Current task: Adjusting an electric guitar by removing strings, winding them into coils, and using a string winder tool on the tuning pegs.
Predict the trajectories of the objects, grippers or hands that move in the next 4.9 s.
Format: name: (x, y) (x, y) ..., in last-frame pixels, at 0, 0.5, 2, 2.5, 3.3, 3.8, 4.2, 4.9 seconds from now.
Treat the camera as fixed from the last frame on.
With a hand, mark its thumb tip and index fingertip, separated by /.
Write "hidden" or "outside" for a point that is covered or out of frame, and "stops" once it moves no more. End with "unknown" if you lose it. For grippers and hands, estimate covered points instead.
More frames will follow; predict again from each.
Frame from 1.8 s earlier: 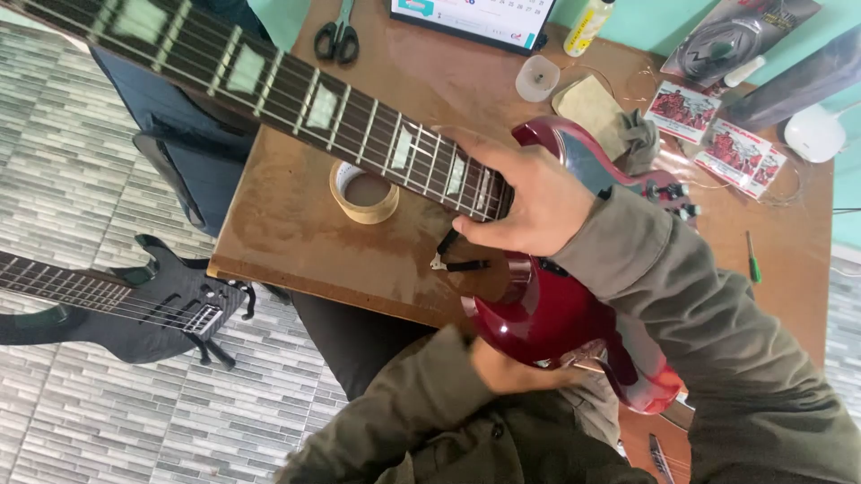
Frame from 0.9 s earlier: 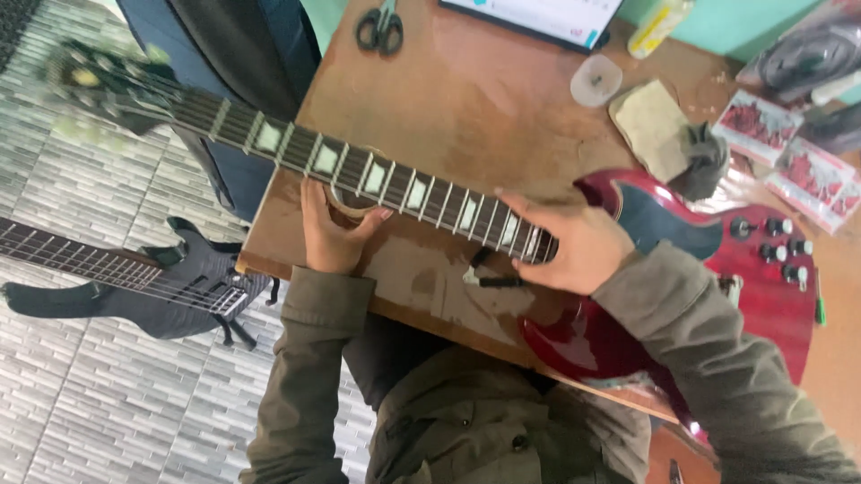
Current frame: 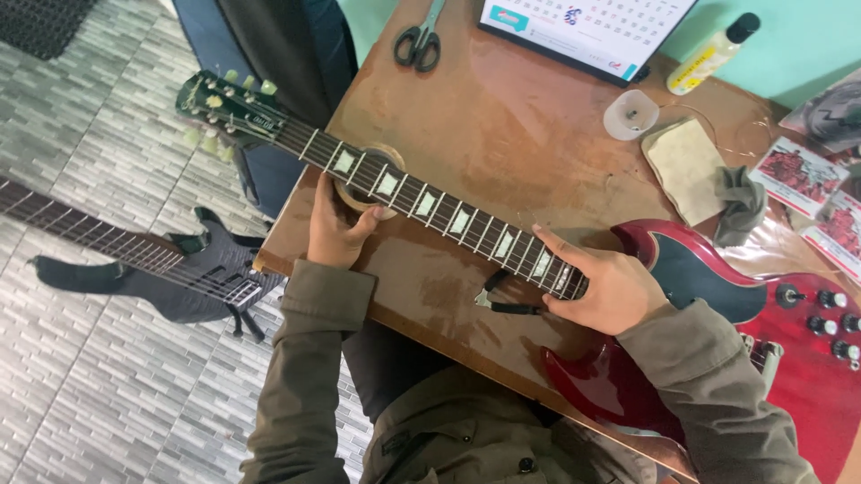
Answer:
red electric guitar: (599, 289) (603, 297) (693, 333) (688, 333) (684, 322) (676, 320) stops
roll of masking tape: (370, 180) (370, 183) (440, 203) (431, 206) (401, 194) (392, 203) stops
black string winder: (500, 296) (500, 296) (500, 296) (500, 296) (500, 296) (495, 288) (438, 289) (256, 209)
left hand: (382, 207)/(332, 157) (381, 204)/(326, 156) (442, 216)/(413, 169) (459, 236)/(401, 177) (433, 215)/(366, 160) (511, 306)/(500, 267) (428, 299)/(421, 281) (265, 218)/(255, 214)
right hand: (546, 301)/(535, 229) (553, 309)/(545, 234) outside outside unknown

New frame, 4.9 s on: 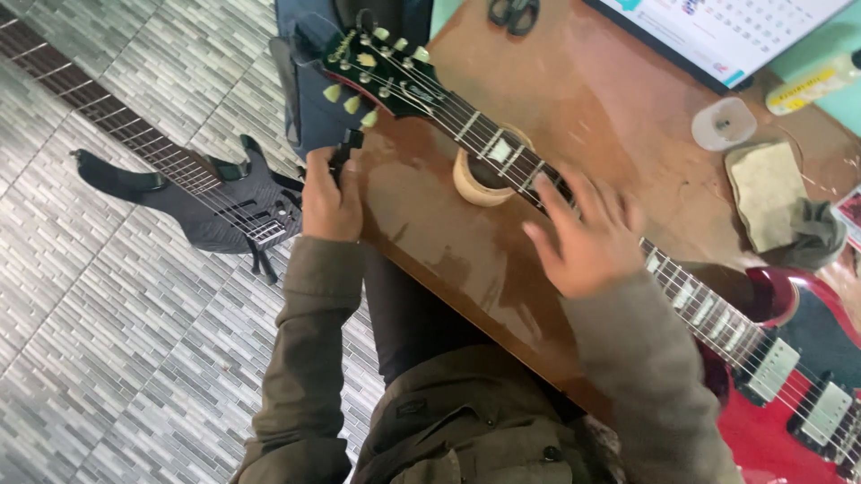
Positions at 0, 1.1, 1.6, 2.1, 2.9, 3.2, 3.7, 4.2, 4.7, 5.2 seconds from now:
black string winder: (343, 151) (362, 134) (355, 121) (355, 123) (361, 135) (367, 133) (368, 134) (368, 135) (368, 135) (365, 128)
left hand: (350, 161)/(340, 155) (371, 138)/(359, 137) (350, 125)/(334, 128) (338, 128)/(337, 132) (372, 157)/(358, 152) (372, 144)/(362, 142) (368, 148)/(361, 148) (376, 153)/(366, 156) (369, 151)/(359, 154) (354, 137)/(348, 140)
right hand: (529, 223)/(542, 179) (479, 167)/(476, 123) (476, 168)/(476, 124) (484, 163)/(476, 125) stops

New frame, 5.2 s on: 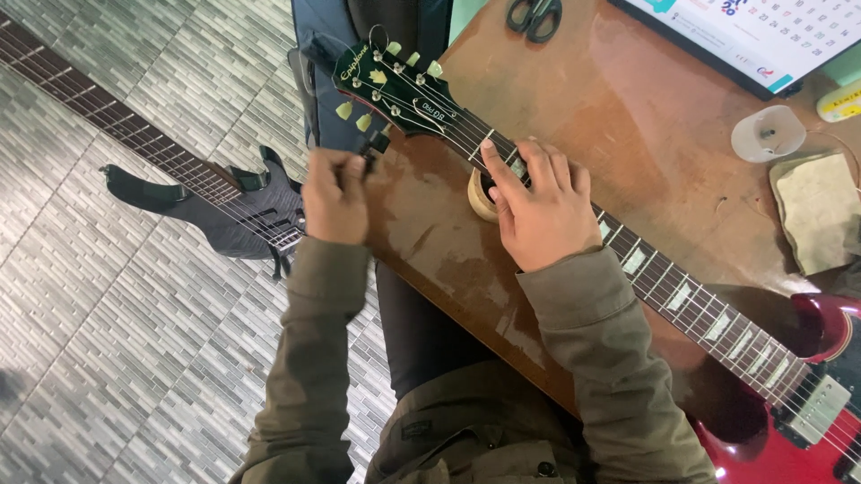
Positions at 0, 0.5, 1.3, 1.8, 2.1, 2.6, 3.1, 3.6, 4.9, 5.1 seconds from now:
black string winder: (373, 148) (366, 142) (369, 150) (377, 157) (362, 149) (413, 215) (404, 208) stops
thick metal guitar string: hidden hidden (446, 155) (446, 155) (446, 155) (446, 155) (407, 127) (393, 117) (662, 346) (844, 483)
left hand: (362, 158)/(356, 162) (358, 158)/(350, 160) (364, 158)/(351, 161) (386, 176)/(372, 176) (353, 162)/(340, 163) (405, 210)/(399, 209) (374, 128)/(382, 100) (379, 118)/(386, 111) (521, 145)/(512, 133) outside
right hand: (494, 186)/(484, 148) (496, 185)/(485, 149) (494, 186)/(483, 148) (493, 184)/(483, 147) (496, 189)/(481, 164) (501, 190)/(481, 171) (446, 148)/(427, 131) (416, 121)/(416, 120) outside outside

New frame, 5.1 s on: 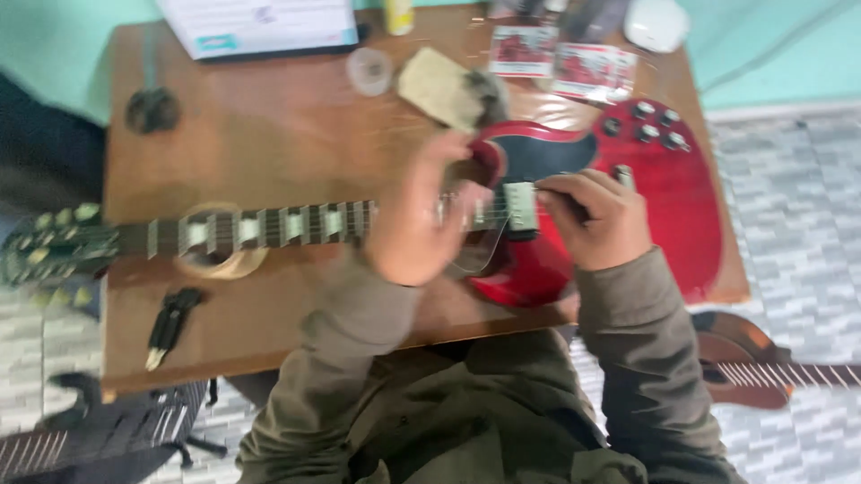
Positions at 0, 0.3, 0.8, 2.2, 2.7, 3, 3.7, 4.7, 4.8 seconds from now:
thick metal guitar string: (491, 255) (582, 203) (620, 229) (590, 246) (623, 215) (606, 303) (612, 259) (659, 215) (659, 216)
left hand: (454, 184)/(455, 130) (565, 189)/(572, 191) (628, 213)/(659, 168) (566, 208)/(596, 201) (551, 203)/(549, 201) (500, 197)/(500, 199) (507, 213)/(494, 181) (578, 200)/(600, 177) (582, 200)/(590, 195)
right hand: (540, 190)/(536, 186) (626, 219)/(627, 208) (620, 240)/(621, 233) (647, 220)/(648, 202) (747, 208)/(770, 234) (663, 215)/(662, 196) (652, 212)/(649, 210) (715, 210)/(709, 211) (722, 212)/(723, 211)

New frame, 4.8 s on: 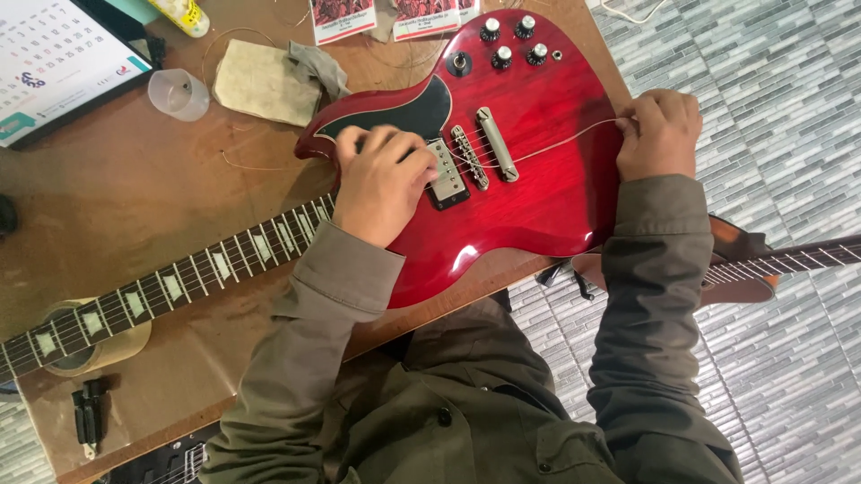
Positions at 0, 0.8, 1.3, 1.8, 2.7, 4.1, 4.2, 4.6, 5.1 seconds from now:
thick metal guitar string: (558, 142) (524, 161) (538, 152) (535, 154) (539, 152) (545, 147) (544, 146) (540, 152) (529, 179)
left hand: (431, 172)/(430, 167) (464, 151)/(462, 138) (491, 169)/(495, 170) (489, 169)/(498, 162) (492, 178)/(497, 174) (498, 168)/(503, 161) (492, 168)/(496, 166) (506, 166)/(501, 149) (446, 256)/(456, 254)
right hand: (624, 117)/(622, 117) (522, 156)/(524, 152) (535, 149)/(534, 137) (522, 155)/(536, 155) (529, 145)/(542, 152) (525, 152)/(528, 157) (526, 149)/(530, 153) (530, 146)/(532, 156) (441, 260)/(449, 249)

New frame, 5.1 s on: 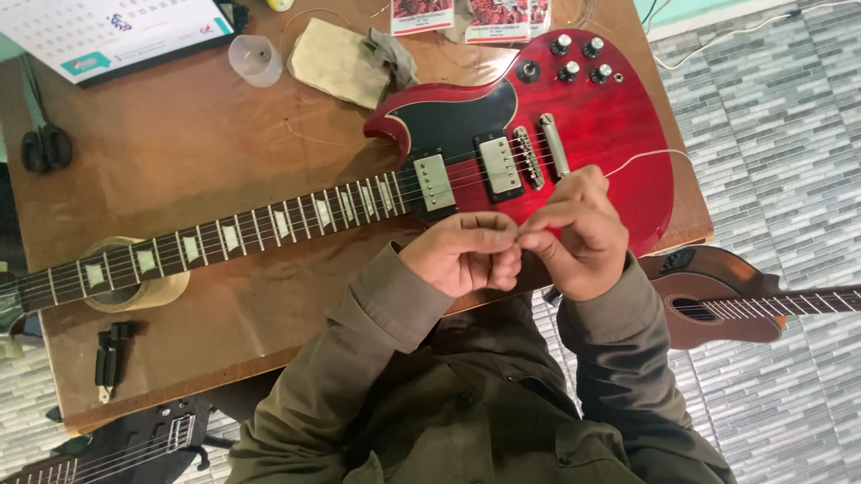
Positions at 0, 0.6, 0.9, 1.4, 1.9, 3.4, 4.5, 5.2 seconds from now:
thick metal guitar string: (612, 172) (548, 223) (374, 128) (476, 272) (457, 239) (392, 263) (341, 283) (388, 295)
left hand: (512, 238)/(520, 239) (432, 247)/(430, 246) (228, 183)/(237, 177) (424, 320)/(440, 341) (320, 289)/(361, 308) (326, 324)/(349, 354) (332, 329)/(347, 335) (365, 286)/(395, 288)
right hand: (519, 236)/(526, 228) (498, 234)/(499, 228) (569, 201)/(545, 214) (596, 95)/(549, 125) (656, 126)/(602, 105) (485, 192)/(467, 186) (397, 305)/(386, 287) (413, 286)/(411, 301)

